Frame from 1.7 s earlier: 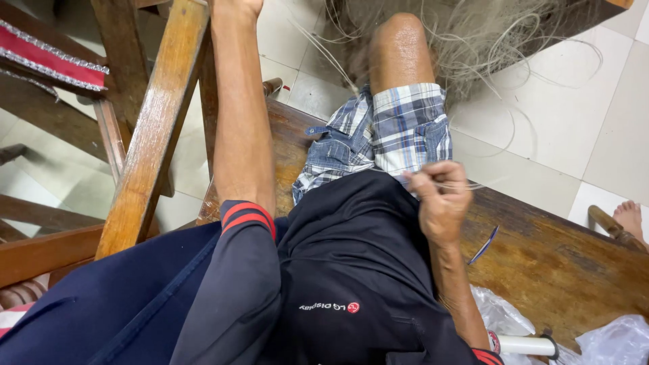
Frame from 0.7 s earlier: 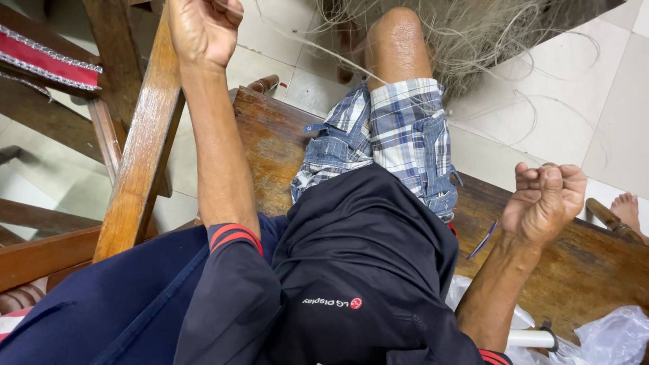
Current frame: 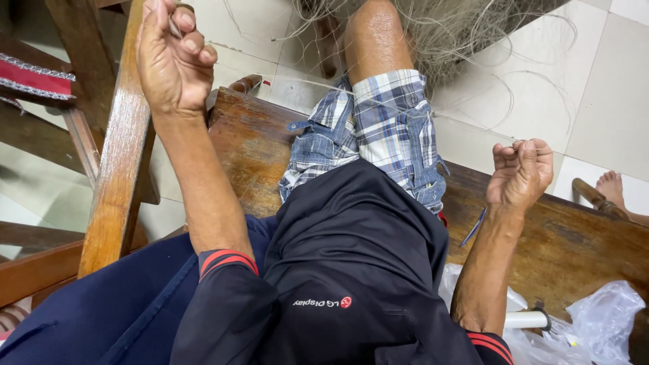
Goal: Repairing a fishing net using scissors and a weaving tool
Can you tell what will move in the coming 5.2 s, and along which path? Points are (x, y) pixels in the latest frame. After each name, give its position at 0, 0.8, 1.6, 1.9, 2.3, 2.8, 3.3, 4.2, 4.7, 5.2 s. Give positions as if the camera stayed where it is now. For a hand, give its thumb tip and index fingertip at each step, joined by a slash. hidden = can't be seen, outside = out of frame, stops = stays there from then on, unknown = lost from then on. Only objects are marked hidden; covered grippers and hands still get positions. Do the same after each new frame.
translucent nylon fishing net with edge line: (451, 28) (450, 43) (450, 44) (451, 45) (450, 41) (452, 41) (446, 55) (445, 61) (449, 64) (450, 64)
left hand: (158, 3)/(170, 7) (178, 62)/(189, 64) (176, 88)/(188, 82) (177, 93)/(189, 85) (179, 91)/(192, 85) (184, 98)/(195, 95) (225, 87)/(226, 90) (281, 103)/(281, 98) (329, 127)/(338, 124) (414, 145)/(414, 148)
right hand: (527, 138)/(535, 142) (495, 121)/(499, 124) (397, 166)/(386, 151) (391, 88)/(374, 67) (399, 94)/(392, 93) (391, 82)/(379, 80) (409, 139)/(408, 141) (435, 157)/(438, 160) (443, 163)/(446, 154) (442, 168)/(442, 174)

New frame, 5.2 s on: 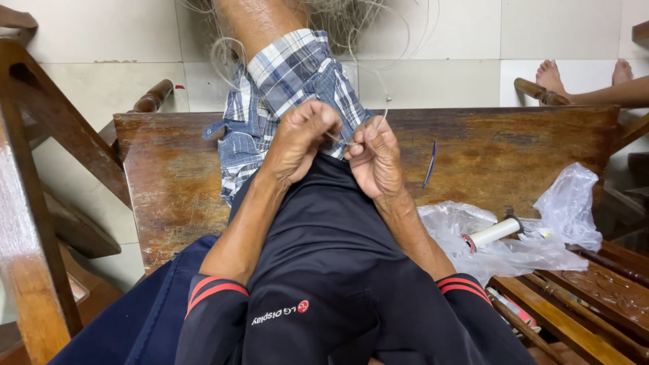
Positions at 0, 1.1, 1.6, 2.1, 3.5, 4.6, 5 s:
translucent nylon fishing net with edge line: (335, 14) (337, 17) (335, 16) (330, 19) (356, 12) (350, 22) (336, 17)
left hand: (330, 114)/(333, 117) (290, 99)/(301, 101) (283, 101)/(294, 104) (285, 120)/(293, 124) (367, 134)/(367, 139) (349, 125)/(352, 132) (334, 115)/(339, 119)
right hand: (369, 127)/(371, 133) (414, 114)/(402, 117) (412, 116)/(401, 117) (408, 118)/(401, 119) (392, 122)/(390, 130) (390, 174)/(398, 168) (398, 175)/(405, 175)

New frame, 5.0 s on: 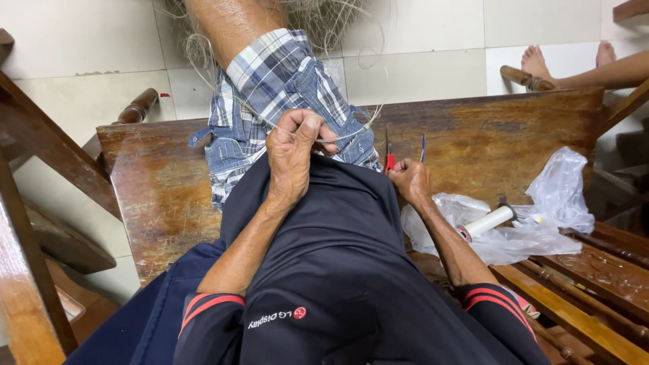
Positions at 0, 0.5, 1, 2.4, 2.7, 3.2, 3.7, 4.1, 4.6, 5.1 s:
translucent nylon fishing net with edge line: (309, 18) (313, 15) outside outside outside outside outside outside outside outside
red-handled scissors: (388, 157) (386, 151) (388, 145) (393, 113) (404, 114) (391, 120) (406, 130) (390, 145) (368, 164) (393, 148)
left hand: (314, 118)/(320, 122) (311, 114)/(319, 116) (309, 103)/(317, 106) (332, 95)/(341, 97) (328, 93)/(337, 97) (332, 98)/(341, 101) (325, 95)/(335, 98) (302, 90)/(324, 93) (285, 94)/(331, 82) (300, 100)/(328, 72)
right hand: (388, 172)/(395, 172) (382, 168)/(386, 160) (378, 158)/(381, 144) (383, 127)/(405, 103) (400, 125)/(411, 108) (387, 126)/(407, 103) (385, 134)/(413, 114) (365, 149)/(393, 120) (348, 168)/(367, 140) (367, 157)/(388, 128)

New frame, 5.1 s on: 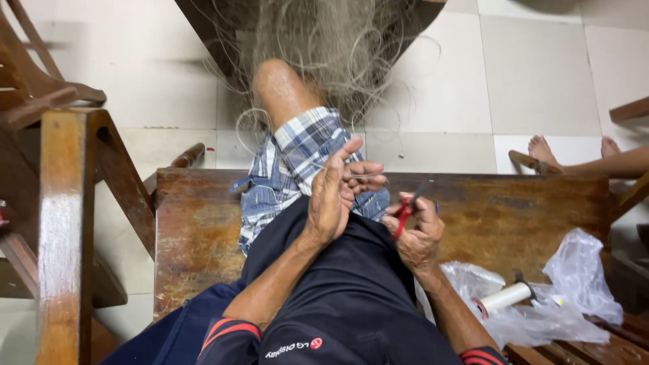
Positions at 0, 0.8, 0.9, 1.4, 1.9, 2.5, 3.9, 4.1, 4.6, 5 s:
translucent nylon fishing net with edge line: (324, 46) (313, 1) (314, 0) (317, 14) (319, 29) (327, 27) (328, 3) outside (324, 6) (320, 32)
red-handled scissors: (408, 208) (405, 219) (407, 221) (403, 217) (403, 221) hidden hidden hidden (402, 228) (402, 228)
left hand: (333, 160)/(356, 142) (377, 185)/(396, 165) (384, 187)/(402, 169) (395, 182)/(414, 170) (386, 177)/(405, 165) (371, 178)/(387, 160) (99, 133)/(122, 122) (79, 138)/(100, 134) (57, 143)/(74, 141) (29, 146)/(43, 141)
right hand: (384, 213)/(404, 190) (400, 226)/(416, 220) (403, 226)/(417, 221) (404, 219)/(407, 219) (400, 226)/(402, 231) (400, 198)/(375, 184) (442, 175)/(421, 172) (422, 185)/(412, 179) (368, 204)/(361, 197) (332, 211)/(325, 207)

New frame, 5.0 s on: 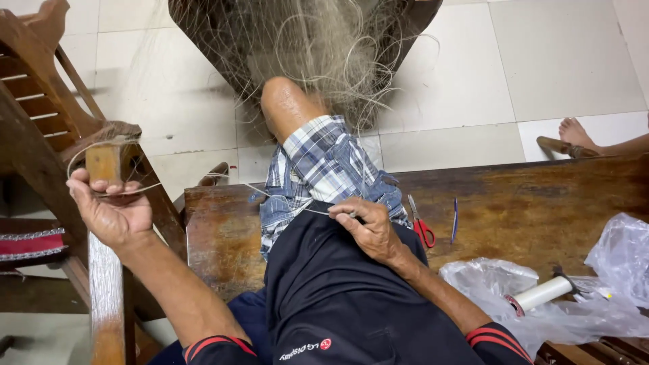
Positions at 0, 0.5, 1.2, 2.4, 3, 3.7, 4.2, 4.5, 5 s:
translucent nylon fishing net with edge line: (309, 46) (310, 54) (323, 65) (319, 62) (313, 59) (323, 63) (322, 71) (325, 72) (330, 70)
left hand: (69, 179)/(80, 173) (57, 183)/(67, 172) (136, 169)/(133, 161) (294, 191)/(282, 183) (304, 195)/(306, 193) (296, 186)/(294, 188) (289, 178)/(284, 181) (282, 171)/(278, 173) (281, 170)/(274, 169)
right hand: (338, 215)/(331, 211) (312, 227)/(304, 220) (290, 229)/(283, 221) (280, 211)/(281, 213) (383, 162)/(335, 140) (427, 139)/(417, 134) (435, 141)/(425, 139) (433, 141)/(422, 139) (418, 141)/(410, 139)

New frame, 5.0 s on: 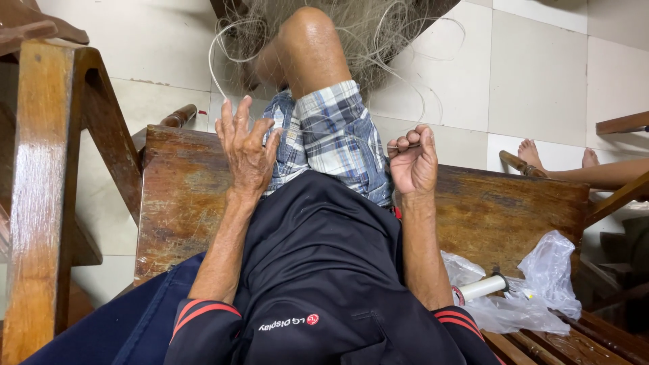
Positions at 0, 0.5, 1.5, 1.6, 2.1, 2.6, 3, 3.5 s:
translucent nylon fishing net with edge line: (355, 28) (381, 29) (314, 7) (308, 12) (296, 27) (376, 50) stops
left hand: (281, 128)/(272, 125) (288, 128)/(281, 123) (318, 145)/(308, 121) (321, 149)/(307, 123) (289, 152)/(266, 136) (275, 153)/(253, 138) (273, 145)/(259, 134) (271, 149)/(263, 138)
right hand: (427, 129)/(420, 125) (422, 127)/(415, 125) (417, 120)/(411, 114) (424, 121)/(415, 116) (427, 136)/(419, 127) (471, 157)/(432, 149) (422, 215)/(432, 217) (429, 205)/(433, 208)

